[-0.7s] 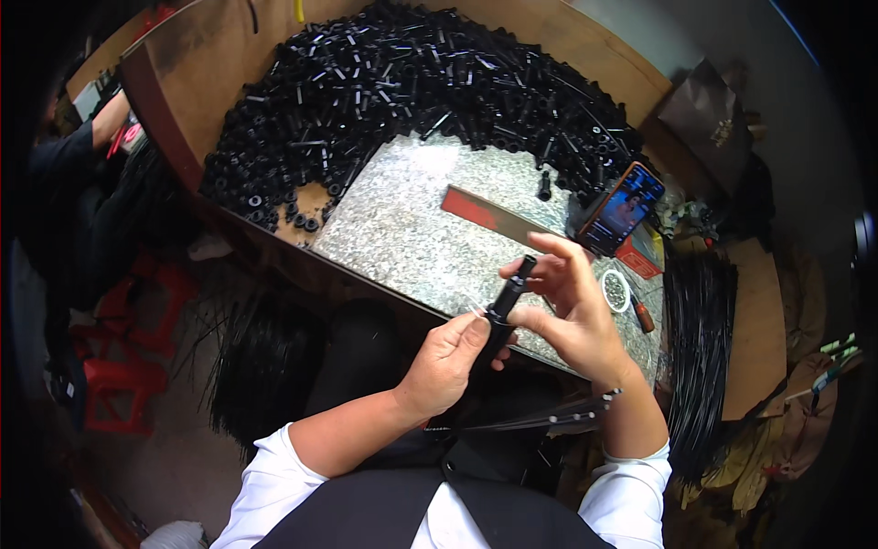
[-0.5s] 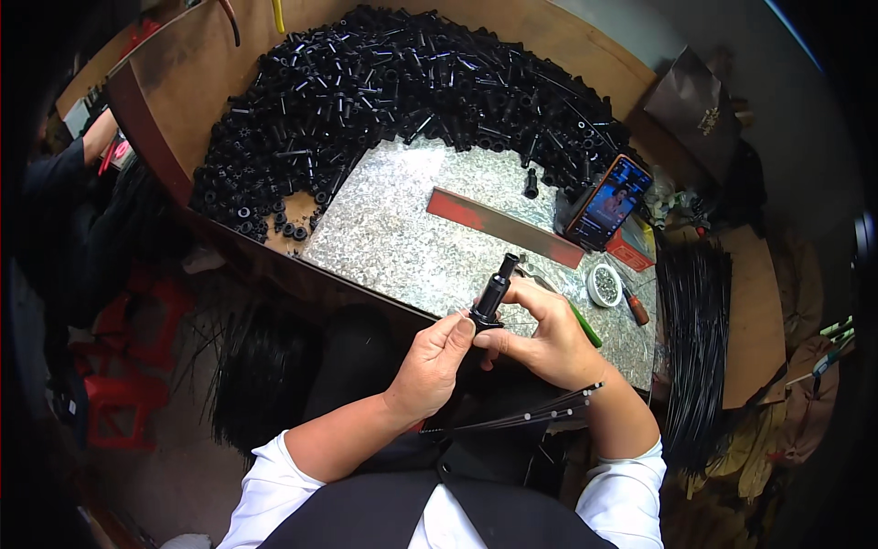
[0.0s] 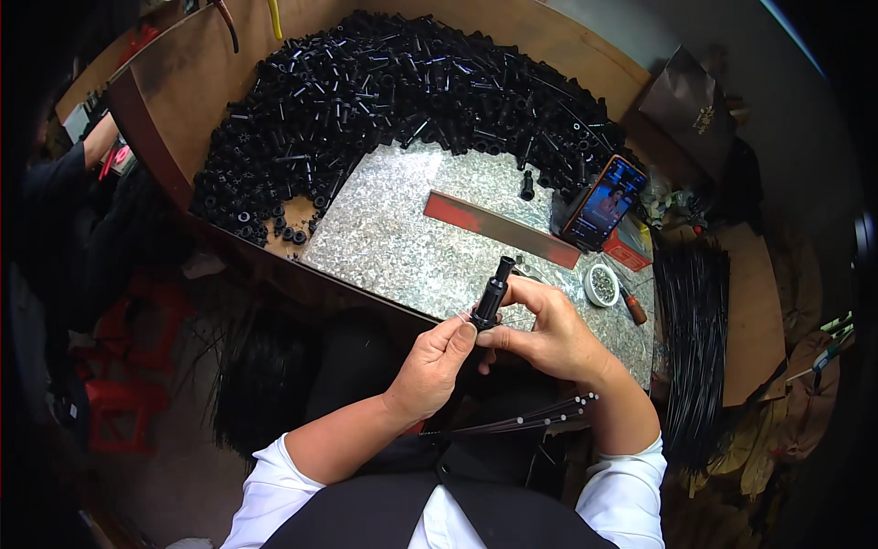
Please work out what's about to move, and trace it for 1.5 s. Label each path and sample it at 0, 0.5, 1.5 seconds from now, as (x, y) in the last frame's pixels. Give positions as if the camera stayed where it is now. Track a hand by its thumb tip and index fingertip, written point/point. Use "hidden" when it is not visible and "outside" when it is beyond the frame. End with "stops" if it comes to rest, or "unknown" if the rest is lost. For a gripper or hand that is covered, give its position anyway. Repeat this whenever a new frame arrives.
black umbrella frame with ribs: (472, 349) (459, 348) (444, 358)
left hand: (472, 325)/(499, 322) (455, 318)/(485, 317) (433, 320)/(458, 315)
right hand: (485, 338)/(493, 322) (471, 341)/(494, 313) (455, 345)/(441, 352)

